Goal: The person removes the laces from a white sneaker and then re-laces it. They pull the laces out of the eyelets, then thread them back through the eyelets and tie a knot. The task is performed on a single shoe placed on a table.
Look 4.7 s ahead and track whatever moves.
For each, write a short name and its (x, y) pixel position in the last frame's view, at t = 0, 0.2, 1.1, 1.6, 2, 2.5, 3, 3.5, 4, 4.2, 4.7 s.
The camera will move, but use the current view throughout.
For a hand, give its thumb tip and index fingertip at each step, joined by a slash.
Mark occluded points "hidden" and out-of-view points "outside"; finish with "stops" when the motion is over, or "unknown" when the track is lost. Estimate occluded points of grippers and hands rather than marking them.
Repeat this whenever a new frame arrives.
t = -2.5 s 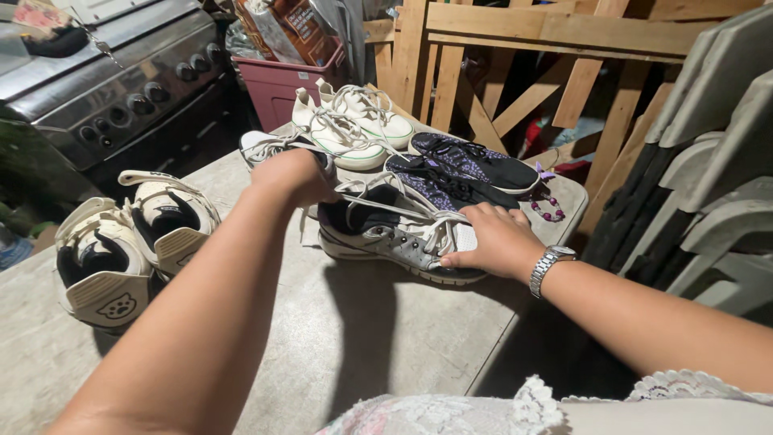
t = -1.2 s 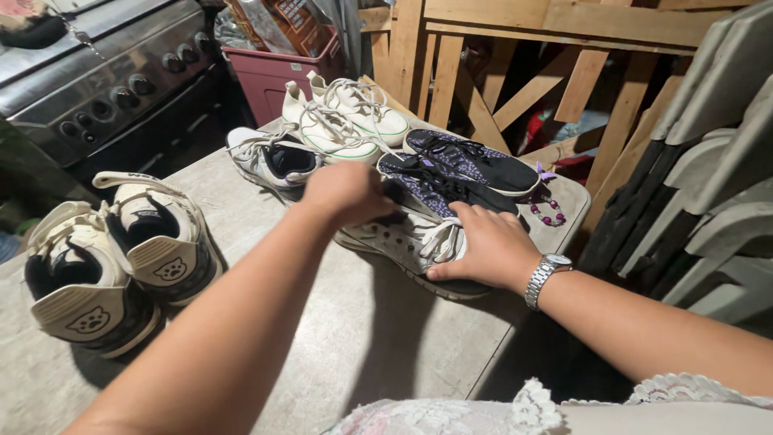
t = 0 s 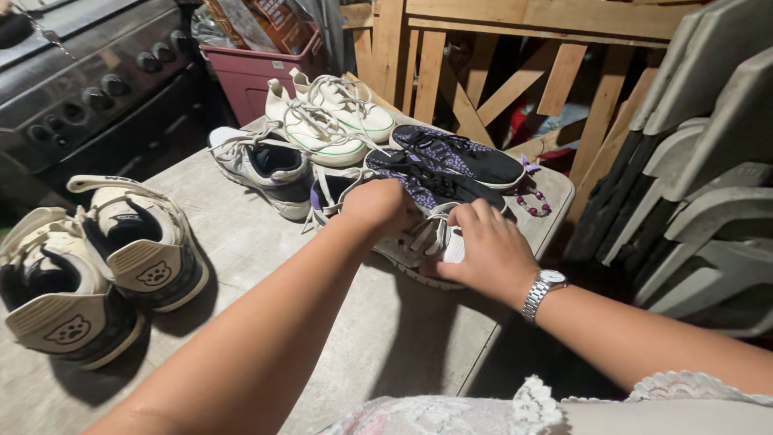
white and gray sneaker with black trim: (401, 242) (400, 242) (396, 244) (409, 246) (421, 237) (435, 223) (436, 222) (430, 233) (407, 243) (401, 245) (396, 248)
white shoelace: (425, 226) (427, 227) (396, 217) (427, 226) (435, 220) (438, 206) (441, 204) (436, 217) (426, 230) (425, 232) (409, 228)
left hand: (417, 221)/(411, 216) (414, 224)/(407, 218) (343, 200)/(324, 197) (410, 235)/(391, 222) (426, 225)/(410, 233) (426, 237)/(418, 232) (434, 220)/(415, 222) (417, 226)/(424, 216) (406, 224)/(407, 221) (399, 219)/(403, 216) (370, 200)/(366, 201)
right hand: (434, 269)/(455, 222) (436, 269)/(456, 231) (426, 270)/(456, 241) (437, 216)/(430, 204) (444, 205)/(446, 200) (450, 192)/(450, 194) (452, 203)/(447, 198) (442, 217)/(446, 215) (434, 280)/(443, 219) (433, 281)/(441, 224) (429, 280)/(436, 221)

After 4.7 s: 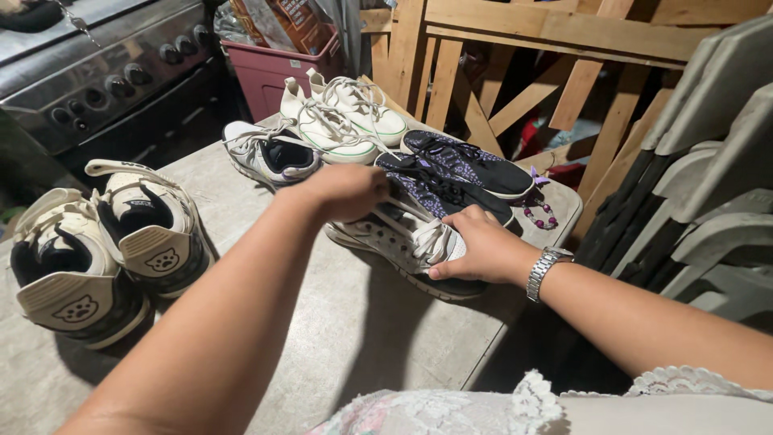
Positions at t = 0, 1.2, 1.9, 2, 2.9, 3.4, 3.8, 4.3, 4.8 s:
white shoelace: (418, 226) (425, 222) (427, 207) (429, 200) (435, 170) (460, 151) (462, 138) (438, 230) (444, 219)
left hand: (381, 196)/(377, 197) (408, 226)/(416, 221) (417, 231)/(422, 206) (431, 221)/(435, 187) (430, 83)/(435, 75) (451, 195)/(447, 157) (438, 180)/(423, 177) (460, 182)/(443, 176) (419, 221)/(416, 213)
right hand: (435, 279)/(445, 221) (424, 241)/(422, 248) (431, 204)/(427, 186) (433, 198)/(425, 173) (449, 197)/(443, 211) (498, 96)/(480, 101) (544, 57)/(517, 63) (463, 164)/(442, 159) (472, 191)/(473, 197)

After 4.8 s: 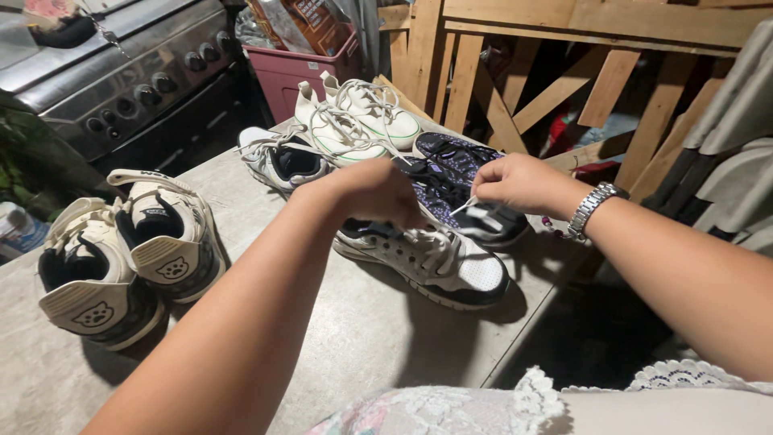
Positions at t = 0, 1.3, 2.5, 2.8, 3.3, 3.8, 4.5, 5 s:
white and gray sneaker with black trim: (419, 255) (419, 256) (409, 254) (406, 253) (405, 248) (416, 251) (406, 254) (404, 253)
white shoelace: (442, 227) (447, 262) (435, 250) (417, 232) (409, 232) (441, 247) (439, 251) (433, 251)
left hand: (414, 230)/(413, 221) (426, 231)/(422, 223) (393, 232)/(389, 216) (357, 215)/(352, 207) (312, 229)/(301, 220) (395, 218)/(390, 209) (411, 226)/(397, 218) (381, 218)/(366, 209)
right hand: (474, 198)/(475, 203) (439, 220)/(440, 222) (435, 276)/(445, 211) (427, 283)/(445, 210) (427, 284)/(441, 206) (488, 245)/(509, 250) (433, 276)/(441, 236) (433, 282)/(447, 229)

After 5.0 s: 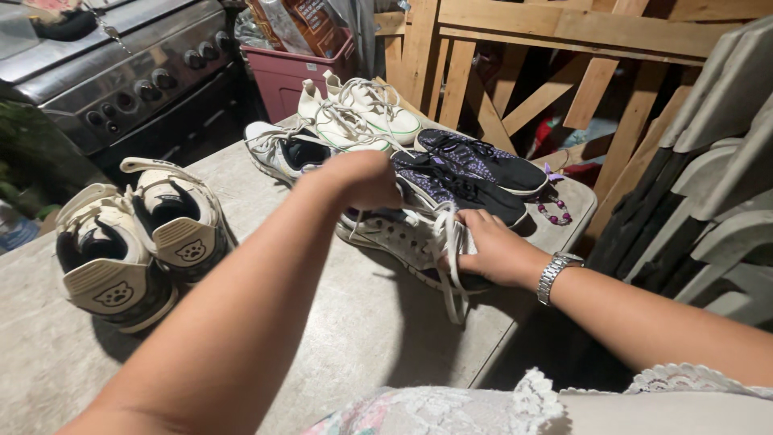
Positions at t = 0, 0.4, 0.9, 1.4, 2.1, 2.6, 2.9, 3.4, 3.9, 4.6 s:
white shoelace: (446, 236) (439, 228) (442, 231) (436, 241) (444, 236) (416, 212) (420, 213) (444, 226) (441, 225) (436, 220)
left hand: (396, 204)/(381, 196) (357, 211)/(344, 201) (388, 201)/(376, 200) (428, 210)/(418, 208) (414, 213)/(406, 202) (345, 192)/(330, 185) (342, 203)/(328, 196) (431, 213)/(413, 204) (415, 210)/(413, 205) (398, 201)/(390, 195)
right hand: (445, 265)/(457, 216) (444, 264)/(459, 214) (440, 248)/(452, 214) (441, 257)/(443, 202) (453, 259)/(459, 205) (443, 259)/(459, 206) (444, 258)/(460, 204) (446, 260)/(454, 204) (445, 258)/(454, 205) (451, 264)/(454, 205)

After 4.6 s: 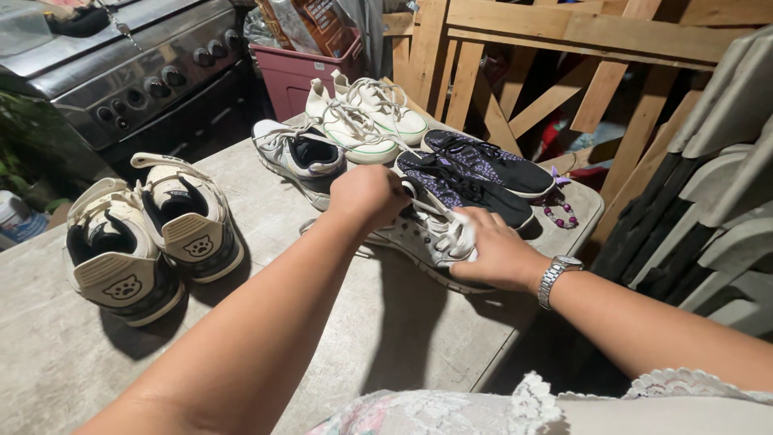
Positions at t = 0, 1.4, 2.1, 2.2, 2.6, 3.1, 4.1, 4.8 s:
white shoelace: (442, 224) (416, 199) (403, 190) (407, 191) (437, 184) (477, 181) (459, 223) (446, 222)
left hand: (405, 204)/(397, 197) (361, 145)/(343, 153) (362, 150)/(350, 151) (355, 154)/(343, 155) (411, 161)/(417, 162) (385, 123)/(384, 143) (443, 189)/(433, 190) (414, 241)/(420, 233)
right hand: (457, 267)/(461, 209) (433, 231)/(424, 223) (415, 220)/(417, 218) (426, 201)/(425, 210) (436, 136)/(437, 152) (537, 119)/(539, 132) (501, 179)/(488, 170) (445, 244)/(450, 238)

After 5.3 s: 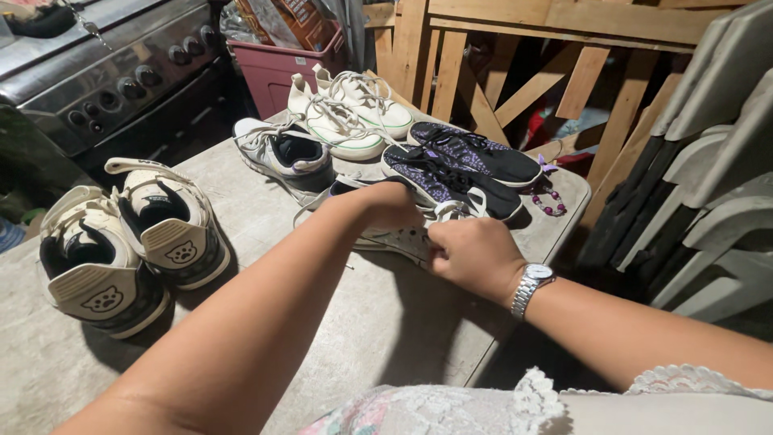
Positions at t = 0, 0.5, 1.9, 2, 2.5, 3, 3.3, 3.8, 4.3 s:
white shoelace: (447, 213) (441, 214) (395, 205) (391, 204) (409, 211) (442, 222) (440, 221) (421, 215) (389, 212)
left hand: (415, 223)/(403, 220) (419, 232)/(407, 233) (320, 155)/(300, 158) (307, 154)/(291, 160) (335, 158)/(315, 152) (401, 228)/(415, 223) (405, 230)/(412, 225) (356, 193)/(358, 193) (289, 163)/(295, 162)
right hand: (433, 253)/(439, 251) (442, 253)/(438, 242) (433, 266)/(437, 203) (433, 267)/(437, 207) (435, 267)/(455, 185) (450, 269)/(463, 181) (443, 270)/(469, 177) (439, 267)/(486, 174) (440, 270)/(482, 174)

